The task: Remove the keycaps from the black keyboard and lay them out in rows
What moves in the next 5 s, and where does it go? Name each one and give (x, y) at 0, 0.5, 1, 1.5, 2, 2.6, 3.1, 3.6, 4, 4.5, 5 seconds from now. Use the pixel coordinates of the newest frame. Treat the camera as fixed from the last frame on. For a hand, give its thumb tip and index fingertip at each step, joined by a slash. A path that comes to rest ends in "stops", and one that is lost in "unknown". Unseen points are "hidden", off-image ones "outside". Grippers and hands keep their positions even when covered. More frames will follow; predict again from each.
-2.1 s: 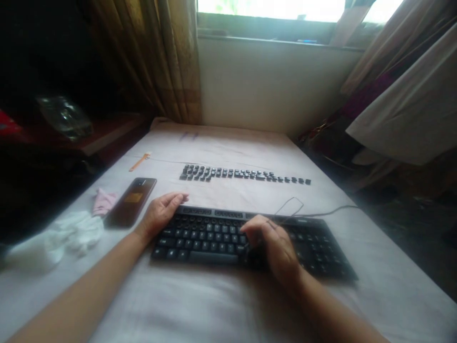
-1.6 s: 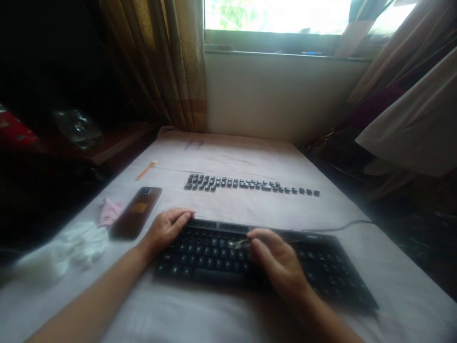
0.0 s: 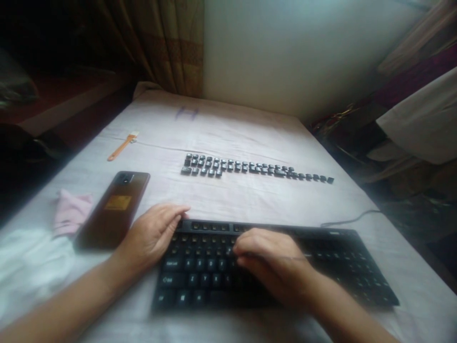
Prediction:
wire keycap puller: (258, 255) (239, 245) (251, 246) (266, 230) (265, 235) (253, 261) (242, 252) (232, 251) stops
black keycap: hidden hidden hidden hidden (224, 244) (214, 253) (215, 244) (211, 239) (210, 241) (229, 182) (225, 174)
left hand: (178, 219)/(189, 210) (180, 218)/(191, 210) (179, 219)/(190, 210) (180, 218)/(190, 211) (209, 252)/(211, 232) (213, 256)/(217, 253) (208, 247)/(216, 242) (205, 243)/(211, 236) (206, 246)/(214, 242) (188, 223)/(195, 210) (183, 212)/(193, 205)
right hand: (240, 254)/(234, 258) (229, 246)/(224, 252) (236, 245)/(231, 252) (246, 237)/(246, 236) (246, 237)/(243, 236) (230, 257)/(222, 255) (241, 236)/(227, 232) (232, 248)/(226, 250) (220, 242)/(213, 236) (231, 188)/(229, 185) (229, 175)/(226, 172)

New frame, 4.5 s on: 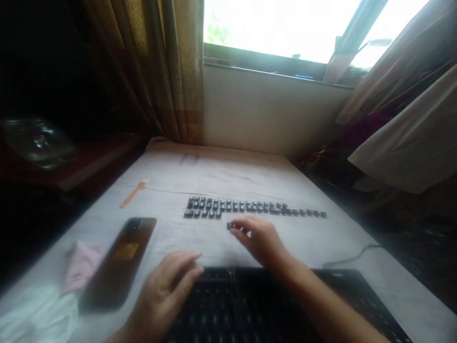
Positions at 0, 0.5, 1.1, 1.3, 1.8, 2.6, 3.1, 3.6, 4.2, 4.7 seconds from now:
wire keycap puller: (235, 303) (235, 303) (235, 303) (235, 303) (238, 299) (279, 263) (271, 279) (266, 282) (268, 294) (258, 298)
black keycap: (230, 226) (226, 215) stops
left hand: (195, 272)/(201, 258) (190, 259)/(199, 252) (189, 261)/(199, 253) (190, 260)/(199, 253) (192, 261)/(200, 253) (194, 263)/(201, 253) (198, 267)/(204, 258) stops
right hand: (233, 232)/(230, 228) (230, 217)/(227, 214) (229, 217)/(227, 213) (231, 217)/(228, 213) (240, 292)/(230, 292) (263, 268)/(264, 269) (257, 287)/(256, 286) (255, 290)/(250, 291) (254, 297)/(250, 304) (250, 299)/(247, 309)

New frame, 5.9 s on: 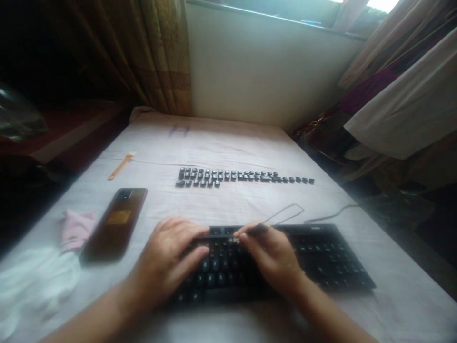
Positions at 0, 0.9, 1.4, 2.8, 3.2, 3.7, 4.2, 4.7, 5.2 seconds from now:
wire keycap puller: (257, 231) (242, 246) (247, 262) (234, 183) (233, 183) (241, 182) (284, 217) (280, 218) (263, 226)
black keycap: (228, 244) (214, 253) (214, 246) (224, 184) stops
left hand: (203, 248)/(208, 233) (208, 260)/(212, 254) (208, 251)/(213, 244) (178, 223)/(183, 215) (178, 223)/(184, 215) (178, 224)/(184, 215) (182, 225)/(187, 216) stops
right hand: (242, 234)/(238, 238) (227, 246)/(218, 244) (224, 250)/(220, 243) (227, 186)/(225, 182) (227, 186)/(225, 182) (232, 185)/(230, 180) (291, 201)/(266, 224) (266, 223)/(258, 222) (251, 235)/(251, 240)

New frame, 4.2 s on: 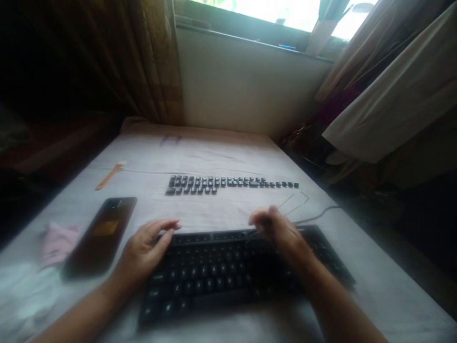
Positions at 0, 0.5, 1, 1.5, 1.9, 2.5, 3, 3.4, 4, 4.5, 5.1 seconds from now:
wire keycap puller: (267, 219) (264, 221) (250, 231) (243, 242) (238, 247) (242, 242) (253, 233) (238, 267) (229, 265) (218, 264) (218, 261)
black keycap: hidden hidden hidden hidden hidden hidden (229, 249) (207, 266) (198, 251) (196, 249) (197, 253)
left hand: (172, 232)/(177, 224) (174, 230)/(175, 221) (174, 230)/(175, 223) (174, 231)/(176, 223) (175, 231)/(177, 223) (175, 233)/(179, 225) (182, 241)/(184, 230) (211, 279)/(209, 264) (194, 256)/(198, 249) (192, 255)/(196, 245) (193, 263)/(204, 250)
right hand: (271, 205)/(252, 227) (251, 226)/(246, 226) (238, 239)/(239, 243) (234, 246)/(229, 247) (230, 251)/(226, 253) (233, 245)/(231, 249) (238, 239)/(235, 240) (223, 266)/(214, 265) (229, 254)/(216, 251) (220, 264)/(212, 259) (206, 256)/(200, 250)

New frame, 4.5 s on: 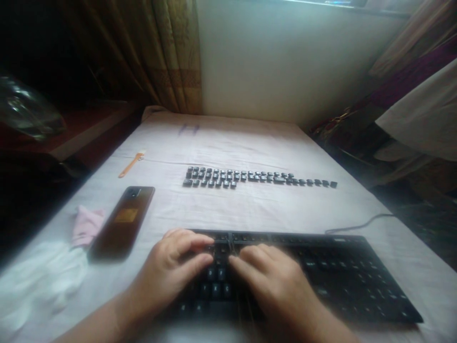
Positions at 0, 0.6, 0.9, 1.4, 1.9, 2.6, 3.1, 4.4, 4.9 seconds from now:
wire keycap puller: (236, 267) (235, 263) (235, 261) (235, 258) (235, 258) (235, 258) (235, 258) (236, 257) (294, 209)
black keycap: (213, 250) (216, 259) (216, 249) (243, 185) stops
left hand: (208, 255)/(212, 244) (210, 265)/(222, 252) (209, 261)/(220, 238) (175, 217)/(178, 206) (179, 220)/(183, 211) (179, 220)/(184, 212) (180, 220)/(184, 213) stops
right hand: (239, 269)/(230, 262) (225, 262)/(218, 255) (227, 247)/(221, 240) (246, 188)/(242, 183) (243, 186)/(241, 182) (243, 187)/(241, 181) (244, 187)/(241, 181) (230, 260)/(235, 262) (274, 226)/(279, 216)

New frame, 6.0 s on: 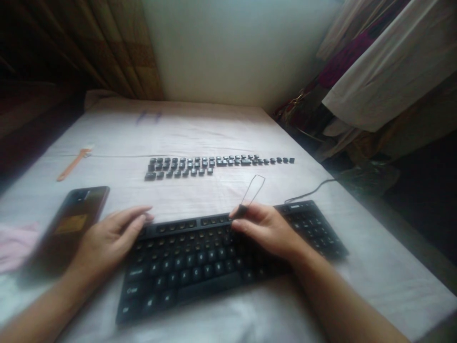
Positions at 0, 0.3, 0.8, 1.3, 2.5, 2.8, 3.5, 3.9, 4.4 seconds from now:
wire keycap puller: (241, 212) (240, 215) (235, 223) (232, 222) (255, 199) (257, 197) (257, 206) (246, 223) (236, 227)
black keycap: hidden hidden hidden hidden (236, 233) (237, 229) (228, 234) (226, 227) (220, 221)
left hand: (145, 219)/(150, 210) (145, 219)/(149, 211) (145, 219)/(150, 211) (145, 220)/(150, 211) (195, 235)/(203, 227) (228, 236)/(235, 232) (223, 237)/(226, 234) (219, 228)/(226, 227) (217, 230)/(221, 221)
right hand: (234, 224)/(232, 221) (232, 225)/(229, 223) (228, 230)/(224, 233) (225, 231)/(227, 237) (245, 205)/(243, 209) (252, 203)/(248, 205) (247, 205)/(237, 210) (231, 228)/(227, 228) (230, 229)/(220, 226)

